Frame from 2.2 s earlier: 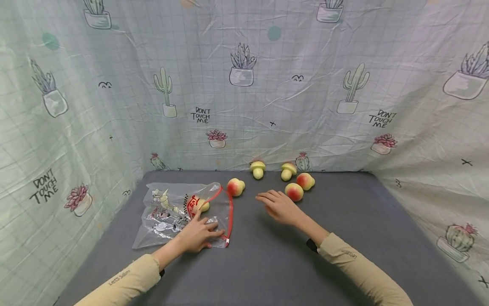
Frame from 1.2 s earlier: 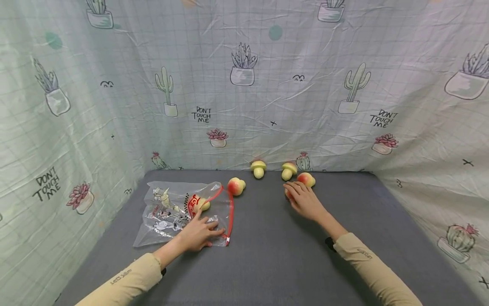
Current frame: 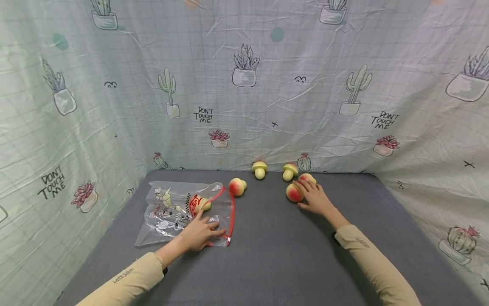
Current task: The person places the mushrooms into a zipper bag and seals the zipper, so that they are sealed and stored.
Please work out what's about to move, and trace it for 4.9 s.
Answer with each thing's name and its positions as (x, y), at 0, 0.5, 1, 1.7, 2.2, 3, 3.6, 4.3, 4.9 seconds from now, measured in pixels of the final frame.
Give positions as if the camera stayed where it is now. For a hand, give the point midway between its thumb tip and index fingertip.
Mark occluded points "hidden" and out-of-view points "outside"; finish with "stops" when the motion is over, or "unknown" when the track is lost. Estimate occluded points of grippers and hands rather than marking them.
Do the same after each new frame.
yellow toy mushroom with red cap: (295, 193) (295, 193) (294, 193) (295, 194) (295, 195) (295, 197) (290, 199) (280, 204) (270, 206)
right hand: (294, 194) (294, 194) (293, 194) (296, 193) (297, 193) (297, 196) (292, 200) (282, 204) (272, 207)

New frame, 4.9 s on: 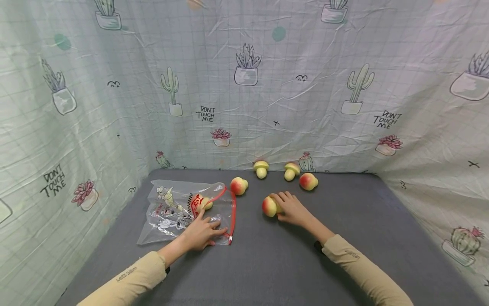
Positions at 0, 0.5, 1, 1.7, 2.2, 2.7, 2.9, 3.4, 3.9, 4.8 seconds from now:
yellow toy mushroom with red cap: (271, 206) (264, 206) (258, 206) (250, 206) (242, 205) (237, 205) (235, 205) (228, 206) stops
right hand: (273, 206) (266, 206) (261, 206) (252, 205) (245, 205) (240, 205) (238, 205) (231, 206) (228, 207) (233, 212)

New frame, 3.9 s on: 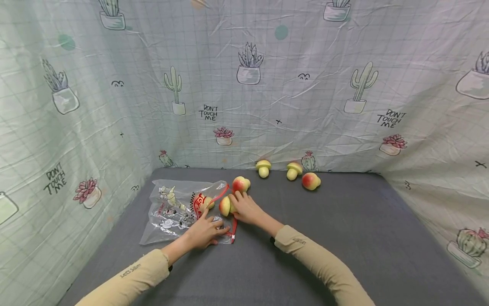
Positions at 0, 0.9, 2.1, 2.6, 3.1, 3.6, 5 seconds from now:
yellow toy mushroom with red cap: (227, 206) (228, 204) (221, 202) (216, 202) (213, 201) (212, 201) (207, 200)
yellow toy mushroom with red cap: (205, 202) (205, 202) (205, 202) (197, 202) (193, 201) (191, 200) (186, 201)
right hand: (230, 206) (235, 211) (230, 212) (223, 212) stops

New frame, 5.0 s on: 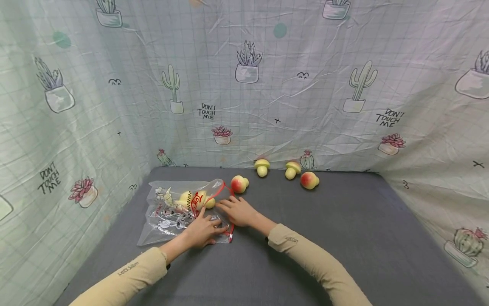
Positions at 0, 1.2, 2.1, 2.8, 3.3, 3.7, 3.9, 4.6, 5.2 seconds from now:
right hand: (219, 212) (239, 210) (275, 197) (295, 186) (304, 178) (307, 175) (308, 175) (309, 179) (309, 181)

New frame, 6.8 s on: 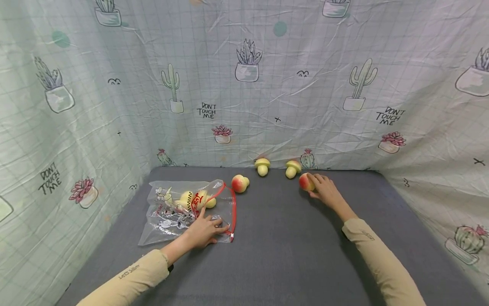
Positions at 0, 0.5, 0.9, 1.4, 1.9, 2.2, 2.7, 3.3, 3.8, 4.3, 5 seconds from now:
yellow toy mushroom with red cap: (307, 182) (302, 187) (298, 190) (291, 193) (285, 197) (279, 199) (269, 202) (261, 203) (254, 203) (247, 203) (236, 197)
right hand: (307, 184) (301, 189) (297, 192) (290, 196) (283, 200) (277, 201) (267, 204) (259, 205) (252, 206) (244, 205) (232, 199)

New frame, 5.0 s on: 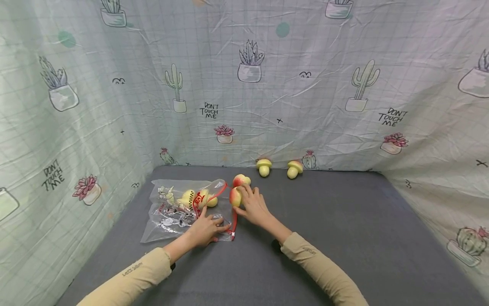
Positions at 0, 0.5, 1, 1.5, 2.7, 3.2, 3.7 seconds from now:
yellow toy mushroom with red cap: (237, 196) (234, 198) (231, 200) (231, 201) (233, 202) (230, 201) (225, 201)
right hand: (233, 199) (229, 200) (226, 201) (227, 202) (239, 209) (236, 210) (235, 212)

